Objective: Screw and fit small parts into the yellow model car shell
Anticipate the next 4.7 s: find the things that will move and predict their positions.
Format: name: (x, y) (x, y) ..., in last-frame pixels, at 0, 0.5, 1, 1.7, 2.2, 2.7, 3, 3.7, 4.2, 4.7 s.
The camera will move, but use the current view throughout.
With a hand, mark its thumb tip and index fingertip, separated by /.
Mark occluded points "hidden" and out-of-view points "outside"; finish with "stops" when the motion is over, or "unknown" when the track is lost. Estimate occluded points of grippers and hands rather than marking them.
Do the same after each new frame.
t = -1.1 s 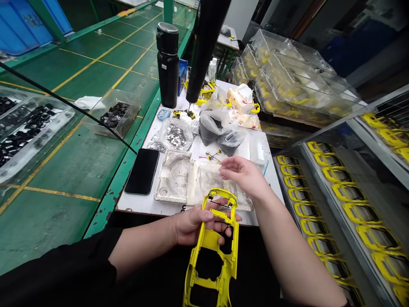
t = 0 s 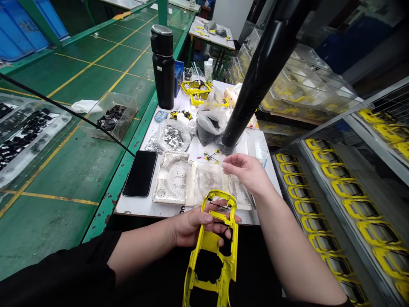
black electric screwdriver: (262, 72) (262, 72) (262, 72) (262, 72) (262, 72) (262, 72) (262, 72) (211, 59) (339, 166) (328, 181)
right hand: (220, 165)/(224, 163) (217, 160)/(217, 158) (220, 166)/(222, 158) (208, 156)/(210, 146) (183, 145)/(182, 134) (184, 145)/(186, 132) (185, 135)/(193, 121) (201, 92)/(193, 74) (319, 182)/(301, 149) (298, 193)/(293, 165)

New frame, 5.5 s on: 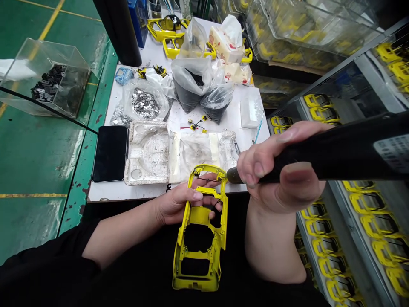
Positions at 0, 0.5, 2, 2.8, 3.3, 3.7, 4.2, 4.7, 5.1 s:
yellow model car shell: (201, 226) (201, 227) (201, 226) (203, 228) (210, 225) (215, 220) (203, 181) (192, 160) (193, 157)
black electric screwdriver: (326, 155) (316, 154) (308, 147) (329, 132) (328, 19) outside stops
left hand: (203, 198)/(219, 180) (204, 199)/(218, 181) (203, 199)/(218, 181) (205, 198)/(218, 179) (213, 185)/(218, 179) (216, 188)/(220, 167) (213, 183)/(198, 138) (149, 175)/(141, 164) (160, 174)/(154, 157)
right hand: (292, 167)/(281, 149) (276, 161)/(275, 145) (266, 140)/(261, 141) (266, 129)/(262, 147) (304, 112)/(319, 91) (275, 151)/(276, 142) (197, 211)/(215, 151) (206, 173)/(191, 139) (198, 171)/(186, 139)

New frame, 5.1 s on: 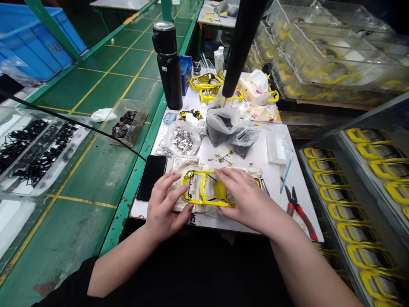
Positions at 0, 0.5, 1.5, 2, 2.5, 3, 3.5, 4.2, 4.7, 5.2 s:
thin blue applicator stick: (286, 174) (286, 174) (286, 174) (286, 174) (302, 169) (303, 159) (306, 160) (315, 163) (312, 162) (316, 163)
right hand: (223, 203)/(214, 172) (223, 203)/(213, 172) (284, 185)/(284, 180) (281, 185)/(280, 181) (310, 179)/(308, 175) (324, 169)/(325, 165) (329, 166)/(334, 163) (341, 168)/(343, 160) (338, 170)/(337, 161) (340, 165)/(344, 161)

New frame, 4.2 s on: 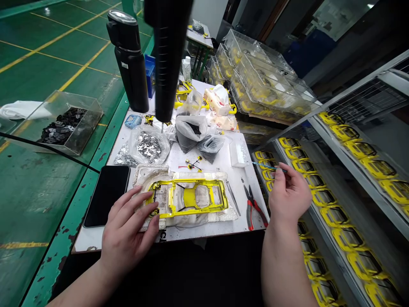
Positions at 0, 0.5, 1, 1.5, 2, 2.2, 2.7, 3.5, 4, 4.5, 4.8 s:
thin blue applicator stick: (263, 166) (261, 166) (264, 166) (258, 162) (257, 164) (256, 163) (256, 162) (263, 175) (202, 200) (192, 201) (193, 202)
left hand: (155, 214)/(158, 206) (154, 214)/(158, 206) (154, 214)/(158, 206) (155, 213)/(159, 206) (155, 214)/(159, 206) (155, 214)/(159, 206) (155, 214)/(158, 206) (156, 215)/(157, 205) (164, 220)/(149, 198) stops
right hand: (279, 170)/(279, 164) (277, 171)/(276, 164) (278, 168)/(280, 164) (271, 162)/(271, 161) (266, 164)/(266, 174) (266, 165)/(265, 168) (268, 168)/(266, 163) (279, 182)/(284, 180) (218, 197)/(221, 195) (204, 198)/(207, 197) (205, 198)/(207, 197)

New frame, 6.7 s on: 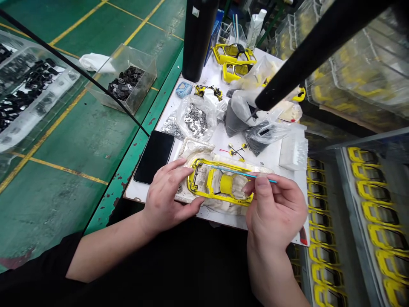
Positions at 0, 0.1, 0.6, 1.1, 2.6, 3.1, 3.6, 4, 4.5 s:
thin blue applicator stick: (243, 174) (244, 174) (333, 187) (323, 169) (312, 176) stops
metal tweezers: (274, 199) (274, 199) (274, 199) (274, 199) (274, 199) (274, 199) (274, 199) (274, 199) (270, 189)
left hand: (202, 197)/(195, 172) (202, 197)/(195, 172) (195, 191)/(194, 171) (187, 186)/(184, 167) (182, 177)/(177, 164) (183, 178)/(178, 164) (177, 175)/(175, 165) (189, 118)/(185, 120) (195, 120)/(188, 118)
right hand: (258, 177)/(263, 178) (257, 177)/(263, 179) (366, 199)/(370, 204) (332, 182)/(325, 176) unknown

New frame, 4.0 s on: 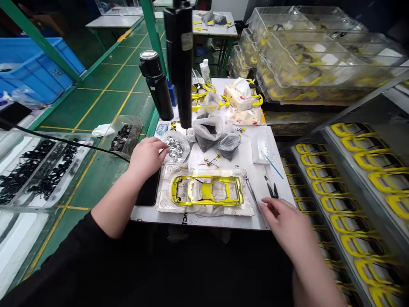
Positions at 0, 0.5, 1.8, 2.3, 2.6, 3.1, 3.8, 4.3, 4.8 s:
metal tweezers: (253, 195) (249, 187) (230, 196) (195, 199) (192, 198) (188, 200) stops
left hand: (165, 150)/(164, 151) (173, 148)/(169, 148) (174, 181)/(177, 176) (184, 202)/(184, 194) (184, 204)/(184, 197) (181, 206)/(180, 198) (175, 207)/(172, 200) stops
right hand: (262, 203)/(261, 202) (252, 194)/(255, 198) (231, 201)/(229, 195) (198, 201)/(196, 201) (196, 202)/(194, 201) (192, 204)/(191, 204) (187, 198)/(195, 206) stops

